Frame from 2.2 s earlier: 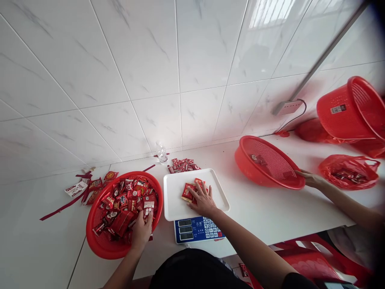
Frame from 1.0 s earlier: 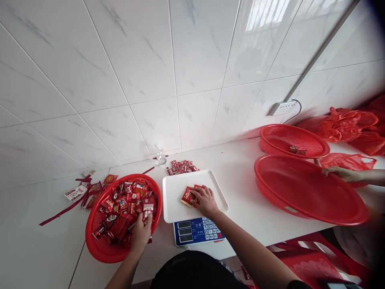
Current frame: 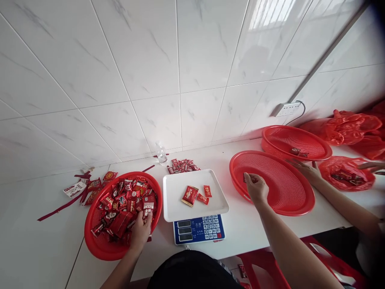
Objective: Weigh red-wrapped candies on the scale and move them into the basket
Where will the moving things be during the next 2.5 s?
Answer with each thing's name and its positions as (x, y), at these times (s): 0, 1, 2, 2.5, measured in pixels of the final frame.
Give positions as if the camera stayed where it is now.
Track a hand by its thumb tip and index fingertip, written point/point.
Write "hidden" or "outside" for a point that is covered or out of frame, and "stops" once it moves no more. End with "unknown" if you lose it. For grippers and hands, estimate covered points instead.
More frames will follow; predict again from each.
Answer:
square red packet with yellow edge: (190, 195) (189, 201) (233, 196) (258, 193)
long red and white packet: (148, 208) (148, 209) (147, 211) (189, 203)
left hand: (150, 212)/(150, 212) (150, 212)/(150, 212) (148, 212)/(148, 211) (180, 196)/(179, 196)
right hand: (245, 173)/(247, 176) (189, 199)/(185, 196) (241, 184)/(247, 178) (203, 203)/(202, 193)

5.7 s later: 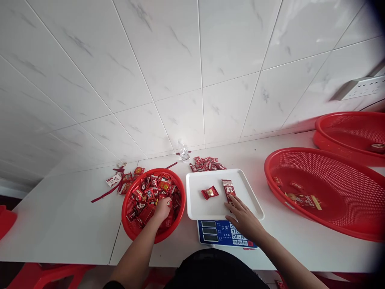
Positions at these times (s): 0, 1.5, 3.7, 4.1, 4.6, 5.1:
right hand: (227, 215)/(225, 204) (232, 208)/(225, 207) (229, 219)/(224, 212) stops

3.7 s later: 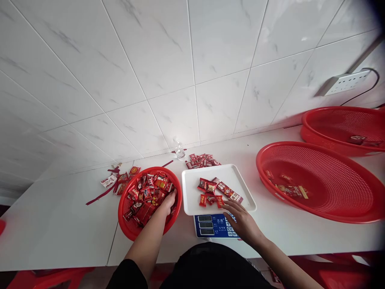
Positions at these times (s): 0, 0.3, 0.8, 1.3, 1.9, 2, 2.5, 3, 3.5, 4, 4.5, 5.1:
pinkish red candy with white logo: hidden hidden hidden hidden (168, 189) (165, 188) (206, 216) (228, 200) (227, 195) (225, 199) stops
left hand: (177, 188)/(180, 192) (175, 185)/(180, 192) (176, 186)/(179, 188) (179, 190)/(177, 188) (171, 194)/(171, 184) (168, 193)/(167, 183) (202, 223)/(207, 209) (199, 216)/(201, 207) (200, 216)/(202, 209) (201, 217)/(202, 210) (200, 217)/(202, 210) (198, 217)/(199, 211)
right hand: (224, 213)/(219, 206) (225, 212)/(219, 207) (225, 213)/(220, 207) (226, 213)/(220, 208) (226, 215)/(221, 209) (227, 215)/(221, 209) (214, 218)/(209, 214) (232, 203)/(229, 200) (227, 209)/(222, 200) (228, 209)/(223, 205) (231, 206)/(226, 197) (207, 212)/(204, 201)

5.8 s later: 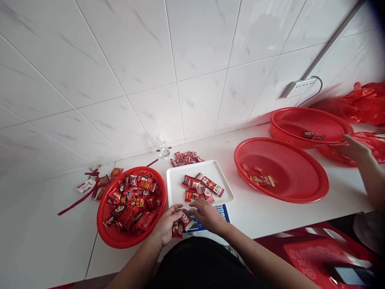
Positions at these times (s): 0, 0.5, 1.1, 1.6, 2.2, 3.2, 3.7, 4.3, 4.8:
dark red candy with white lettering: (186, 220) (188, 219) (194, 213) (200, 198) (197, 183) stops
red snack packet: (177, 230) (182, 233) (186, 237) (184, 235) (183, 235) (182, 235) (184, 227) hidden hidden
left hand: (183, 212)/(182, 206) (189, 215)/(187, 207) (192, 231)/(195, 216) (191, 225)/(192, 216) (190, 222)/(191, 216) (187, 227)/(189, 214) (188, 224)/(185, 206) (166, 212)/(161, 199) (166, 213)/(162, 200)
right hand: (190, 209)/(187, 207) (191, 221)/(193, 228) (197, 214)/(200, 221) (200, 203)/(198, 204) (199, 200)/(197, 191) (210, 200)/(206, 195) (204, 207)/(198, 202) (203, 194)/(201, 186) (181, 196)/(179, 191)

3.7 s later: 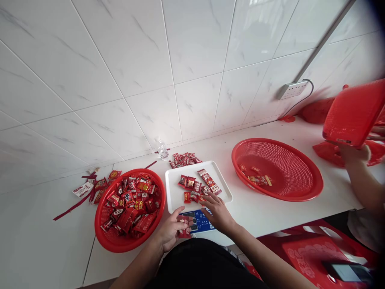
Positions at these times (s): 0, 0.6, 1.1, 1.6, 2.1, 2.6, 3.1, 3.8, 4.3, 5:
long red and white packet: (209, 181) (206, 179) (210, 183) (209, 182) (206, 182) (208, 182) (191, 199) (144, 212) (158, 214) (158, 214)
left hand: (188, 225)/(185, 207) (165, 214)/(161, 200) (165, 215)/(161, 202) (165, 215)/(161, 201) (164, 215)/(161, 202) (165, 215)/(161, 203) (173, 214)/(172, 203) (152, 208)/(153, 203) (161, 213)/(162, 208) (161, 212)/(162, 208)
right hand: (203, 208)/(198, 203) (202, 195)/(201, 187) (180, 197)/(178, 193) (218, 194)/(216, 187) (213, 194)/(210, 188) (217, 188)/(212, 186) (202, 205)/(202, 203) (195, 203)/(191, 189) (198, 203)/(196, 190) (201, 202)/(196, 196)

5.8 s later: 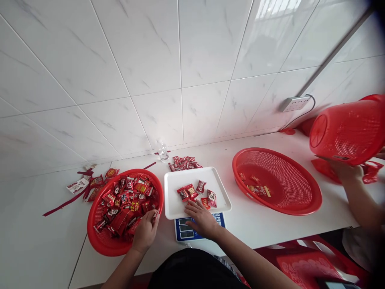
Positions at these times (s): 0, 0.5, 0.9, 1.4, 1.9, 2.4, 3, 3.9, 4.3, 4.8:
red and gold candy: (191, 191) (191, 191) (191, 191) (191, 191) (191, 191) (191, 191) (191, 191) (191, 191) (197, 178) hidden
dark red candy packet: (183, 193) (183, 193) (181, 193) (191, 188) (191, 189) (191, 187) (192, 188) (192, 188) (189, 186) hidden
pinkish red candy with white logo: (212, 197) hidden hidden hidden (212, 196) (209, 195) (206, 194) (248, 191) stops
right hand: (186, 223)/(182, 210) (198, 200)/(202, 187) (181, 201)/(181, 187) (194, 194)/(192, 186) (208, 201)/(208, 191) (196, 198)/(198, 185) (203, 192)/(201, 188) (194, 202)/(195, 187) (187, 195)/(184, 188) (193, 187)/(193, 187)

